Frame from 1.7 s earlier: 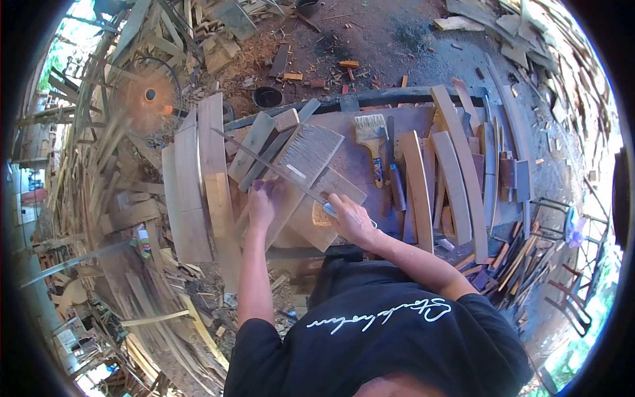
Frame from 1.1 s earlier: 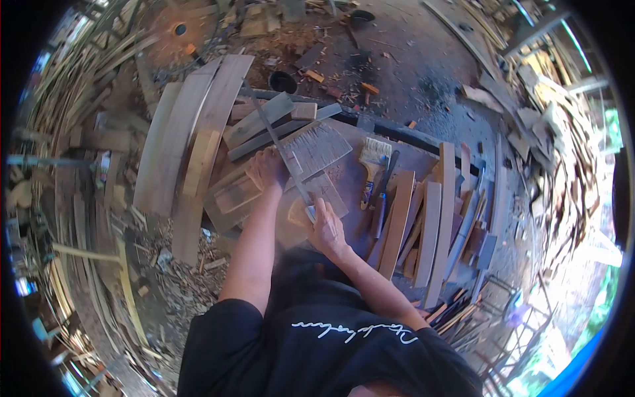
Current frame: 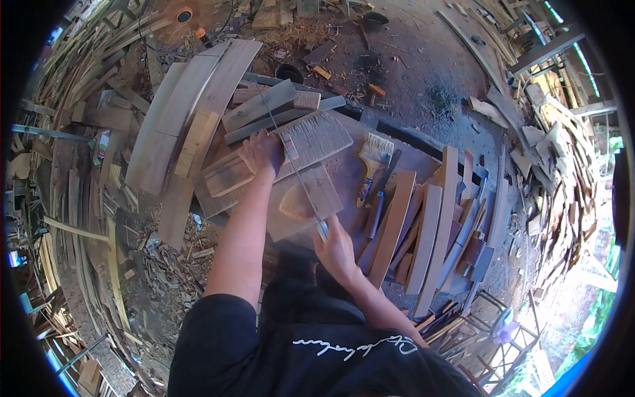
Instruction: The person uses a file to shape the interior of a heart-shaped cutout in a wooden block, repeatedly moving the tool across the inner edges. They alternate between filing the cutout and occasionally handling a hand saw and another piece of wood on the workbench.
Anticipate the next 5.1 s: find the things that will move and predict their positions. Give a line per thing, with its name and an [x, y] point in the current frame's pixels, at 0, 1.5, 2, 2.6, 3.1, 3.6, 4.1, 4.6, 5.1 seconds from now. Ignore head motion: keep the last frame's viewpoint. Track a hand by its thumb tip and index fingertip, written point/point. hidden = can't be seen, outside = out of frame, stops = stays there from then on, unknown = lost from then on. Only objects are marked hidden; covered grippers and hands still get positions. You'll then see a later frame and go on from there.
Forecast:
hand saw with a long blade: [298, 176] [291, 157] [281, 138] [300, 171] [300, 172] [295, 156] [291, 146] [287, 139] [287, 140]
right hand: [315, 228]/[326, 220] [306, 206]/[316, 198] [302, 189]/[313, 186] [322, 229]/[334, 227] [324, 235]/[335, 228] [314, 215]/[328, 205] [306, 200]/[318, 189] [303, 196]/[314, 183] [306, 196]/[318, 189]

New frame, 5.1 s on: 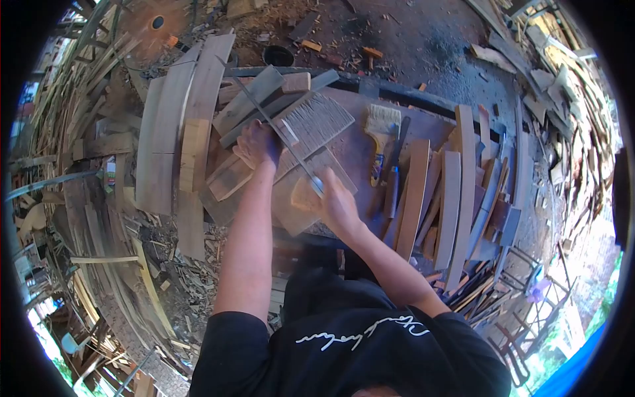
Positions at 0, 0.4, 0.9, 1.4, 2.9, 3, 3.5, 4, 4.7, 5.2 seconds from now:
hand saw with a long blade: [280, 136] [275, 131] [287, 144] [342, 133] [301, 171] [296, 167] [294, 164] [283, 147] [299, 170] [294, 164]
left hand: [260, 124]/[261, 126] [261, 126]/[261, 128] [263, 126]/[261, 127] [271, 130]/[261, 126] [263, 130]/[264, 135] [265, 131]/[265, 136] [272, 136]/[267, 135] stops
right hand: [312, 191]/[324, 182] [309, 183]/[320, 176] [307, 187]/[318, 182] [364, 226]/[371, 226] [324, 227]/[338, 224] [323, 228]/[336, 224] [322, 226]/[333, 215] [311, 207]/[321, 192] [328, 234]/[340, 221] [321, 225]/[331, 205]

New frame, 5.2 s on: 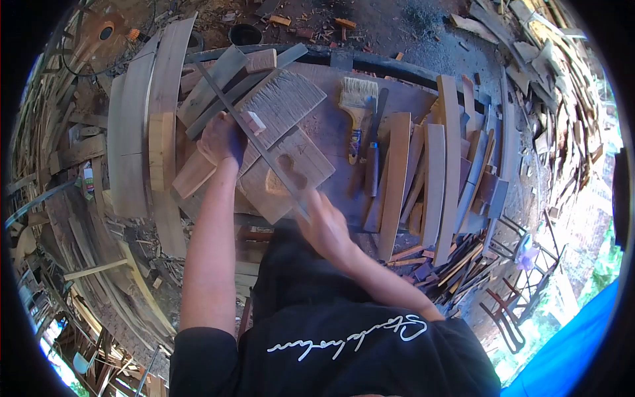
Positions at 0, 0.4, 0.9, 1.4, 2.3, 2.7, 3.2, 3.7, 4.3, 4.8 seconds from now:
hand saw with a long blade: [262, 151] [270, 159] [246, 129] [242, 127] [242, 123] [244, 126] [238, 119] [241, 122] [268, 152] [303, 84]
left hand: [235, 120]/[228, 121] [234, 120]/[226, 120] [232, 116]/[227, 119] [236, 111]/[226, 120] [238, 113]/[222, 117] [230, 110]/[222, 114] [228, 108]/[220, 113] [230, 108]/[219, 113] [229, 104]/[221, 112] [217, 104]/[218, 109]
right hand: [297, 214]/[306, 192] [306, 225]/[319, 210] [284, 191]/[296, 177] [285, 193]/[288, 176] [281, 184]/[286, 168] [288, 196]/[293, 181] [279, 183]/[284, 167] [284, 184]/[289, 166] [312, 217]/[318, 200] [316, 157]/[325, 153]

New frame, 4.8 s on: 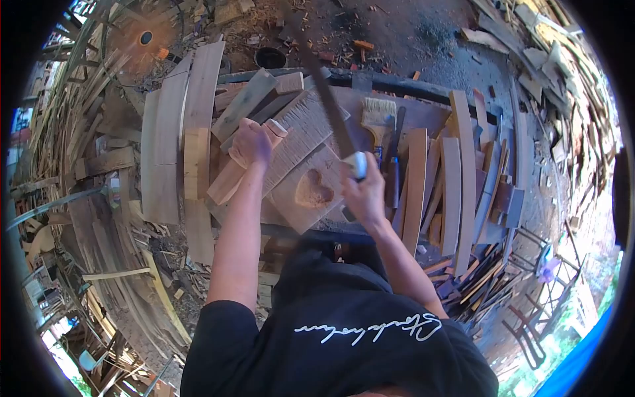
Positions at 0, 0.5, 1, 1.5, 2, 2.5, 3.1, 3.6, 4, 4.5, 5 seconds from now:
hand saw with a long blade: [329, 104] [382, 140] [351, 143] [335, 155] [316, 171] [306, 164] [317, 172] [301, 159] [310, 164] [336, 169] [394, 142]
rectangular wooden block with saw cuts: [246, 162] [245, 168] [258, 185] [260, 183] [260, 183] [260, 181] [259, 184] [259, 184] [257, 182] [257, 176] [255, 177]
left hand: [252, 121]/[252, 126] [289, 142]/[273, 127] [298, 158]/[274, 140] [273, 143]/[271, 145] [261, 139]/[264, 140] [266, 143]/[269, 145] [267, 147]/[269, 145] [267, 142]/[268, 141] [266, 143]/[267, 142] [258, 136]/[259, 136] [278, 166]/[251, 149]
right hand: [342, 167]/[350, 164] [390, 201]/[395, 207] [376, 207]/[381, 210] [373, 222]/[381, 222] [362, 227]/[368, 220] [351, 218]/[360, 215] [364, 229]/[371, 224] [343, 207]/[350, 198] [353, 216]/[360, 211] [379, 232]/[386, 228] [410, 230]/[415, 233]

